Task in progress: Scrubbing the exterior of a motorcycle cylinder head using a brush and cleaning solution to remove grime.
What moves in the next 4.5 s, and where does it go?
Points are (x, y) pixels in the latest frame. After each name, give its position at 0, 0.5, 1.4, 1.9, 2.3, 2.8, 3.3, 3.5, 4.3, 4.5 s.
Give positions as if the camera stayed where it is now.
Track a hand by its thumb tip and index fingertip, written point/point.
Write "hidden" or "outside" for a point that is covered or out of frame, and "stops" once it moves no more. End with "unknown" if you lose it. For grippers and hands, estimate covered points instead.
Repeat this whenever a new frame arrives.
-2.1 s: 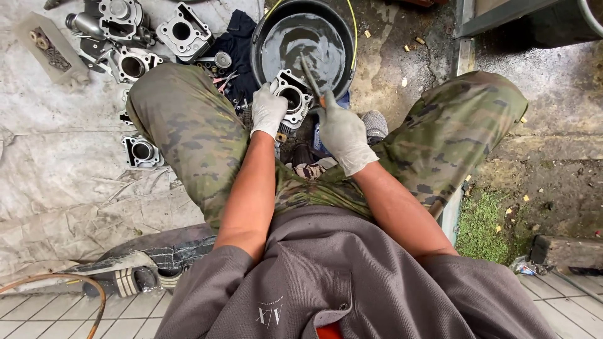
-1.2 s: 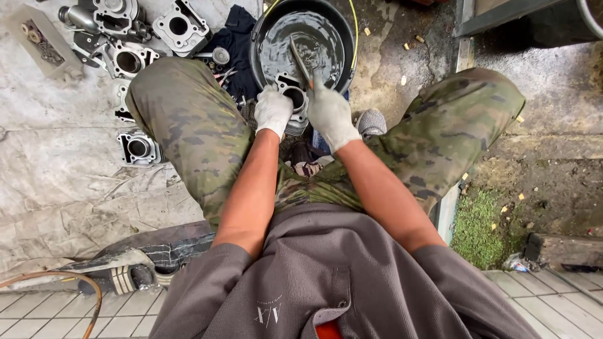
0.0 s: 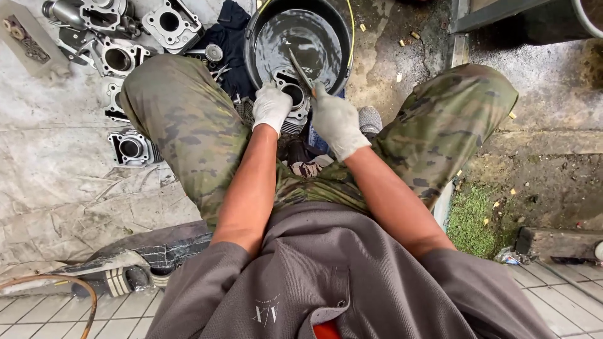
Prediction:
orange-handled wire brush: (303, 77) (300, 64) (297, 66) (295, 65) (297, 71) (297, 64) (297, 66) (309, 59) (323, 67) (317, 84)
right hand: (310, 102)/(316, 87) (308, 89)/(312, 72) (306, 101)/(310, 78) (303, 98)/(305, 78) (303, 104)/(307, 77) (303, 93)/(309, 73) (303, 96)/(307, 72) (314, 88)/(319, 69) (321, 88)/(327, 79) (316, 96)/(322, 89)

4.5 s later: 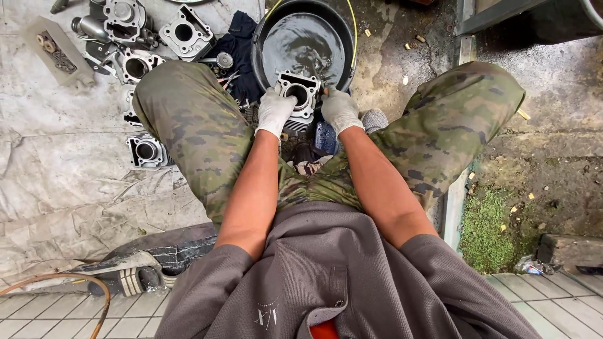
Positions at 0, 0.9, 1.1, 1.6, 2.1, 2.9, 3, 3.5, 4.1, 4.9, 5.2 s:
finned metal engine cylinder: (298, 98) (295, 96) (295, 97) (295, 94) (296, 94) (303, 91) (305, 91) (311, 96) (307, 96) (307, 94) (309, 91)
orange-handled wire brush: (323, 85) (326, 78) (316, 79) (326, 66) (321, 77) (341, 61) (342, 57) (343, 57) (335, 64) stops
left hand: (293, 100)/(281, 95) (290, 100)/(275, 99) (288, 100)/(275, 97) (290, 99)/(276, 98) (294, 97)/(275, 99) (290, 85)/(286, 98) (289, 85)/(287, 99) (298, 94)/(307, 108) (295, 100)/(305, 109) (285, 88)/(270, 90) (316, 104)/(298, 99)
right hand: (322, 96)/(328, 90) (329, 104)/(335, 90) (321, 109)/(326, 92) (325, 94)/(334, 78) (323, 103)/(329, 92) (333, 85)/(339, 79) (334, 84)/(340, 77) (331, 82)/(339, 76) (322, 81)/(328, 78) (324, 78)/(331, 74) (327, 78)/(334, 74)

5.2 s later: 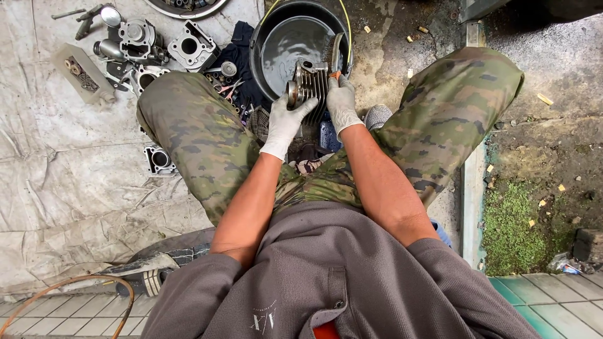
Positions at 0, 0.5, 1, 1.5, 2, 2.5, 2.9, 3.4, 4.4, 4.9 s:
orange-handled wire brush: (335, 58) (333, 57) (328, 56) (337, 60) (326, 84) (323, 87) (325, 86) (318, 81) (323, 66) (311, 72)
left hand: (313, 103)/(297, 100) (324, 113)/(283, 72) (321, 104)/(288, 77) (317, 100)/(285, 76) (315, 97)/(287, 75) (317, 98)/(285, 74) (317, 96)/(286, 73) (316, 101)/(286, 74) (315, 101)/(283, 74) (315, 101)/(279, 73)
right hand: (328, 77)/(335, 73) (322, 76)/(331, 71) (328, 83)/(334, 70) (337, 80)/(346, 68) (340, 107)/(342, 92) (337, 109)/(339, 94) (334, 99)/(337, 89) (326, 92)/(328, 83) (325, 96)/(337, 73) (324, 106)/(326, 84)

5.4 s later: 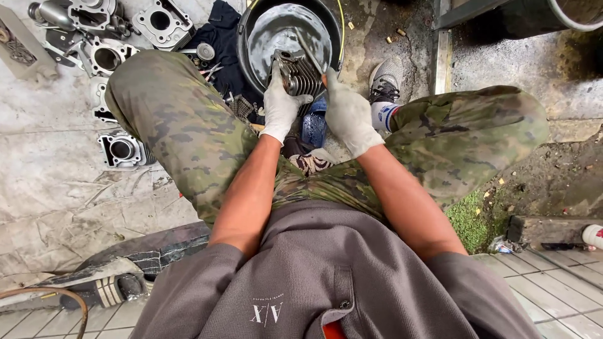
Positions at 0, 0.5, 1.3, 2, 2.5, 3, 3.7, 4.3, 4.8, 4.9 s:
finned metal engine cylinder: (300, 77) (296, 78) (293, 78) (295, 79) (290, 80) (288, 80) (292, 78) (287, 77) (293, 81) (294, 79)
orange-handled wire brush: (314, 61) (303, 51) (305, 51) (317, 60) (300, 48) (300, 48) (306, 52) (312, 67) (312, 58) (304, 48)
left hand: (311, 97)/(275, 62) (307, 97)/(272, 63) (308, 93)/(276, 63) (305, 97)/(275, 62) (305, 96)/(273, 64) (307, 93)/(271, 63) (306, 94)/(271, 62) (302, 89)/(266, 63) (308, 95)/(275, 62) (308, 99)/(277, 64)
right hand: (326, 94)/(329, 70) (315, 86)/(317, 61) (315, 87)/(319, 63) (321, 92)/(327, 71) (310, 85)/(312, 60) (309, 81)/(314, 60) (314, 89)/(318, 67) (320, 109)/(325, 85) (318, 94)/(322, 70) (314, 82)/(318, 60)

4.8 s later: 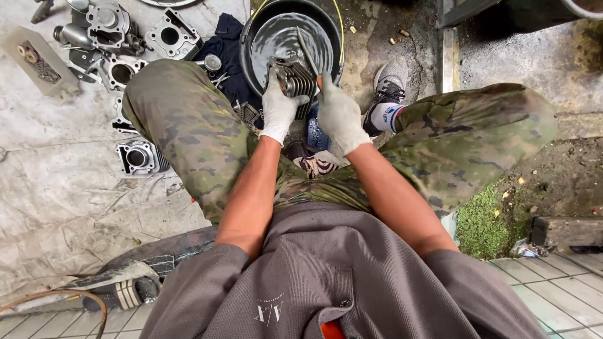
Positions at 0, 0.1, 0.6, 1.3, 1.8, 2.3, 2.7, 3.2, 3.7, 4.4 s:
orange-handled wire brush: (310, 61) (303, 52) (301, 52) (302, 51) (299, 56) (315, 73) (324, 58) (314, 69) (302, 66) (296, 58)
right hand: (318, 96)/(321, 72) (313, 85)/(316, 63) (310, 90)/(313, 65) (313, 85)/(317, 63) (311, 92)/(311, 69) (323, 85)/(324, 79) (331, 78)/(333, 66) (326, 89)/(327, 74) (315, 99)/(316, 76) (309, 92)/(310, 69)

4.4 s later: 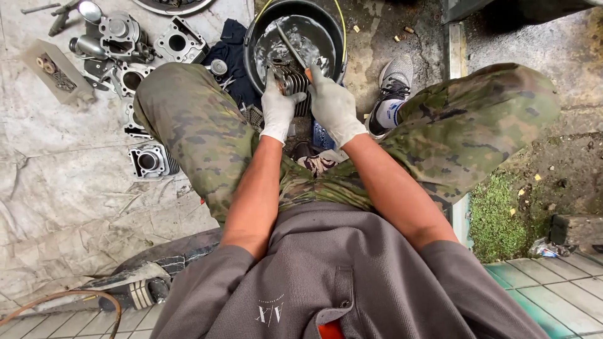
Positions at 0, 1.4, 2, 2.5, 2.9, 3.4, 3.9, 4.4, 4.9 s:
orange-handled wire brush: (297, 57) (303, 55) (302, 55) (305, 55) (295, 59) (305, 74) (325, 59) (318, 81) (311, 64)
right hand: (310, 89)/(310, 67) (315, 82)/(320, 61) (314, 86)/(318, 64) (316, 85)/(321, 63) (307, 91)/(310, 68) (316, 105)/(318, 83) (334, 74)/(332, 73) (322, 97)/(325, 86) (322, 95)/(326, 78)

